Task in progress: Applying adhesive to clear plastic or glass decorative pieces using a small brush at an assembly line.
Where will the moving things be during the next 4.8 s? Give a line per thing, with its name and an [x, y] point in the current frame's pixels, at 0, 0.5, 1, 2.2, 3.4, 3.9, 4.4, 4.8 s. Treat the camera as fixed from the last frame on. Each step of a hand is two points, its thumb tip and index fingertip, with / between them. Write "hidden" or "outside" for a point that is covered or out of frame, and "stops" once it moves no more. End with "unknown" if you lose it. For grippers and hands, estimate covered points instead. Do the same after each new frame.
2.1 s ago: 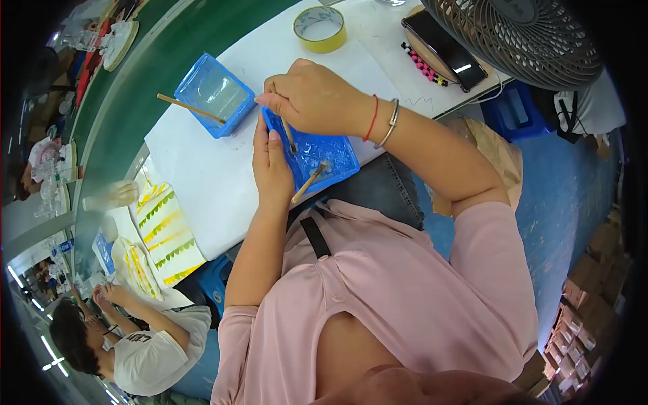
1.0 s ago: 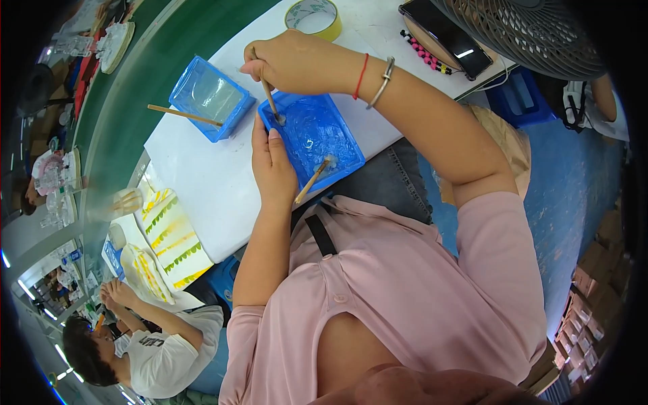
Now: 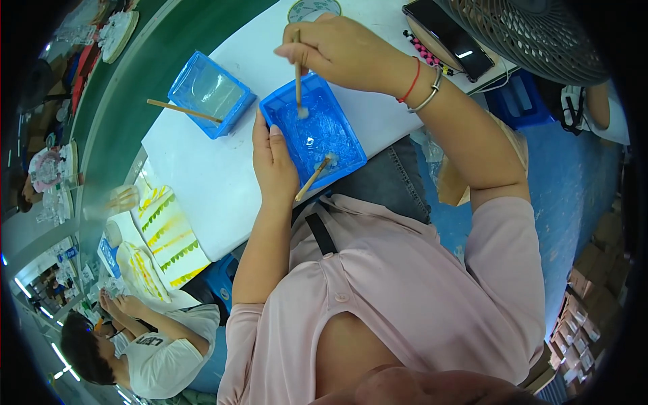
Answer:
empty blue plastic bin: [313, 134] [314, 135] [321, 138] [306, 113] [310, 128] [316, 126] stops
wooden brush with glue-clumped tip: [299, 75] [286, 81] [309, 110] [316, 194] [372, 183] [374, 187] [373, 173] [369, 176]
wooden brush with glue-clumped tip: [313, 178] [313, 178] [313, 178] [293, 177] [360, 168] [361, 166] [357, 176] [360, 174]
left hand: [273, 127]/[261, 108] [274, 126]/[263, 109] [278, 124]/[268, 105] [267, 109]/[275, 119] [299, 152]/[282, 157] [322, 157]/[301, 161] [311, 150]/[291, 152] [310, 149]/[291, 152]
right hand: [281, 57]/[291, 56] [261, 61]/[274, 59] [293, 105]/[305, 103] [312, 193]/[304, 184] [358, 175]/[360, 171] [354, 186]/[356, 172] [363, 190]/[370, 175] [359, 191]/[370, 178]

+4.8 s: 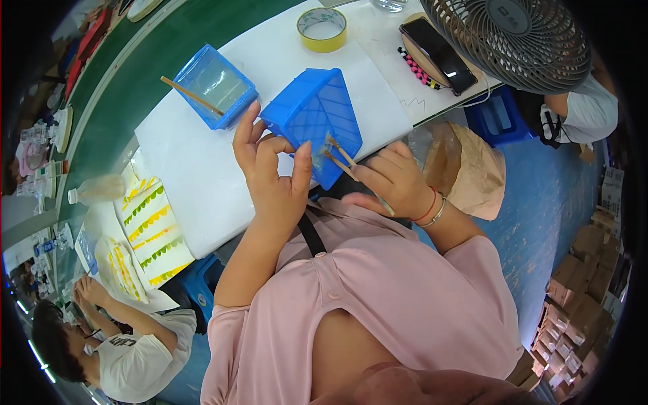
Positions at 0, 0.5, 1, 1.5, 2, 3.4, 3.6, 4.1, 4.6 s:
empty blue plastic bin: [315, 122] [323, 124] [325, 126] [320, 132] [316, 136] [312, 144] [311, 143] [312, 140] [313, 137]
wooden brush with glue-clumped tip: [360, 174] [363, 177] [373, 170] [367, 175] [357, 185] [370, 172] [365, 176] [364, 185] [362, 182]
wooden brush with glue-clumped tip: [351, 174] [351, 169] [362, 154] [362, 167] [347, 184] [360, 168] [355, 175] [352, 184] [351, 182]
left hand: [309, 145]/[291, 146] [317, 152]/[299, 155] [321, 158]/[304, 160] [315, 164]/[296, 165] [309, 169]/[287, 169] [304, 182]/[289, 177] [302, 180]/[286, 176] [300, 174]/[285, 173] [301, 172]/[286, 170]
right hand: [351, 188]/[362, 176] [355, 183]/[368, 179] [364, 167]/[377, 167] [354, 171]/[364, 173] [345, 183]/[349, 186] [359, 166]/[359, 171] [354, 173]/[355, 176] [351, 176]/[357, 190] [359, 167]/[360, 182]

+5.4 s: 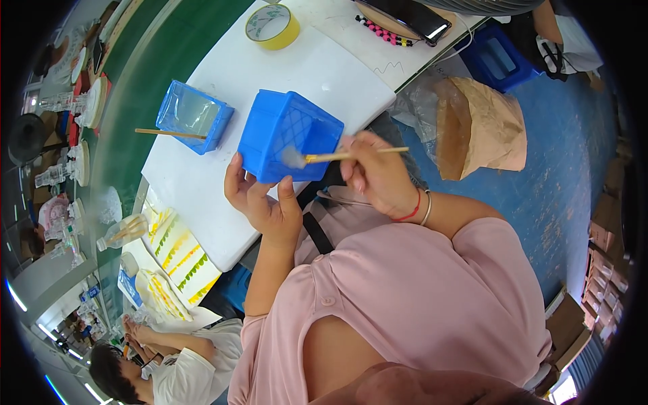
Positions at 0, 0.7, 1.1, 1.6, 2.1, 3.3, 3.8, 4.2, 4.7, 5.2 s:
empty blue plastic bin: [290, 137] [284, 141] [282, 137] [282, 137] [282, 137] [282, 128] [320, 76] [333, 59] [351, 40] [329, 14]
wooden brush with glue-clumped tip: [350, 155] [356, 151] [345, 159] [344, 148] [354, 139] [351, 131] [392, 67] [387, 61] [399, 65] [367, 30]
wooden brush with glue-clumped tip: [341, 158] [345, 148] [335, 156] [333, 150] [341, 138] [339, 135] [375, 67] [380, 62] [395, 61] [372, 31]
left hand: [289, 175]/[275, 175] [276, 184]/[261, 177] [277, 177]/[261, 175] unknown
right hand: [348, 137]/[350, 153] [341, 152]/[353, 157] [329, 162]/[346, 165] [332, 143]/[339, 159] [340, 136]/[348, 149] [354, 115]/[354, 134] [381, 57]/[384, 71] [373, 70]/[388, 63] [392, 92]/[411, 73] [386, 89]/[393, 82]

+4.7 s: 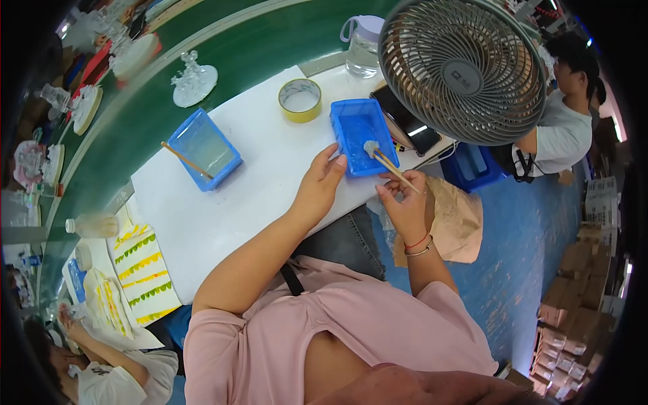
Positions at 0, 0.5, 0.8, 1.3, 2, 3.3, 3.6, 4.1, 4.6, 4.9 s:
empty blue plastic bin: [362, 137] [358, 109] stops
wooden brush with glue-clumped tip: [395, 171] [382, 137] stops
wooden brush with glue-clumped tip: [392, 165] [384, 134] stops
thin wooden glue brush: [187, 160] [187, 160] [187, 160] [187, 160] [187, 160] [210, 152] [211, 154] [229, 141] [253, 177] [241, 243]
clear glass ornament with round base: [193, 82] [193, 82] [193, 82] [193, 82] [105, 114] [235, 223] [238, 223] [241, 221] [236, 222] [231, 225]
left hand: [342, 160]/[337, 147] [274, 248]/[284, 250] [196, 240]/[195, 254] [195, 235]/[191, 237] [120, 304]/[119, 284] [180, 223]/[173, 216] [183, 225]/[175, 219] [181, 225]/[173, 224] [184, 224]/[169, 209] [178, 224]/[162, 207]
right hand: [379, 188]/[399, 175] [376, 185]/[383, 180] [261, 74]/[271, 60] [261, 17]/[269, 10] [88, 70]/[82, 66] [224, 145]/[227, 143] [225, 148]/[227, 145] [248, 121]/[251, 122] [291, 141]/[285, 147] [257, 253]/[259, 246]

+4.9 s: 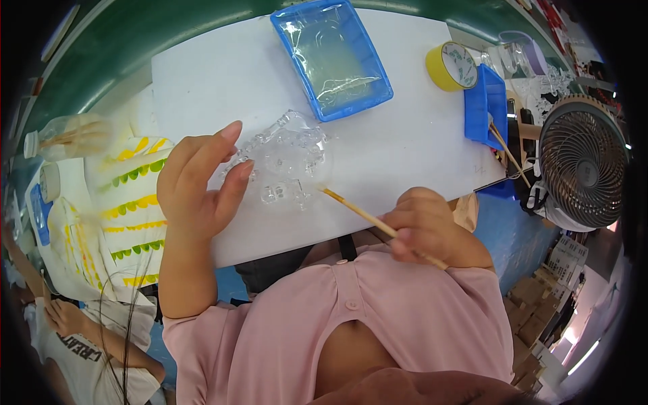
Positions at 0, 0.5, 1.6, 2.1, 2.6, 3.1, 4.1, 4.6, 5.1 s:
thin wooden glue brush: [384, 227] [349, 230] [328, 170] [287, 185] [273, 178] [288, 210] [295, 229] [293, 190] [281, 177]
clear glass ornament with round base: [287, 160] [286, 159] [297, 166] [296, 166] [288, 188] [293, 174] [293, 161] [289, 161] [278, 159]
left hand: [251, 158]/[240, 124] [244, 159]/[237, 134] [258, 157]/[261, 129] [262, 151]/[261, 126] [260, 148]/[263, 128] [265, 148]/[265, 122] [259, 154]/[260, 128] [256, 159]/[254, 131] [253, 150]/[252, 124]
right hand: [389, 239]/[401, 233] [352, 248]/[370, 245] [335, 168]/[335, 154] [280, 187]/[284, 176] [263, 182]/[267, 172] [299, 209]/[294, 210] [327, 247]/[303, 231] [306, 199]/[287, 192] [280, 183]/[273, 176]

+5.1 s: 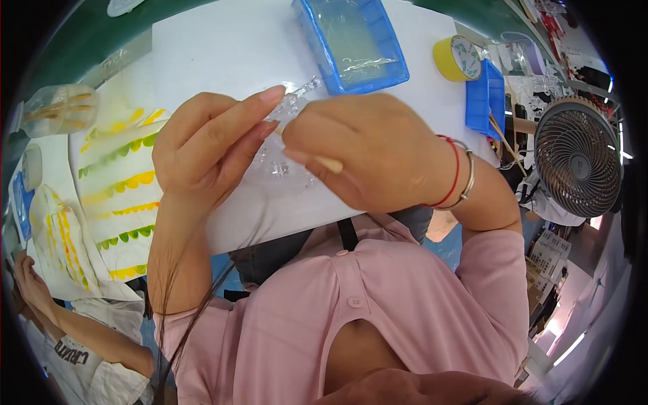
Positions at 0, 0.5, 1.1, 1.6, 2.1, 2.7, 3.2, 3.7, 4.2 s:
thin wooden glue brush: [304, 148] [323, 144] [347, 156] [394, 166] [446, 117] [435, 78] [466, 102] [382, 177] [361, 164]
clear glass ornament with round base: [283, 137] [284, 145] [293, 142] [299, 135] [300, 134] [298, 133] [294, 137] [298, 134] [300, 132]
left hand: [268, 121]/[278, 87] [267, 127]/[280, 93] [268, 126]/[282, 93] [266, 123]/[277, 94] [260, 126]/[270, 99] stops
right hand: [299, 156]/[296, 147] [344, 161]/[338, 159] [365, 175]/[363, 173] [414, 183]/[416, 176] [471, 129]/[475, 121] [455, 83]/[456, 79] [508, 108]/[503, 107] [399, 195]/[404, 189] [376, 175]/[378, 169]

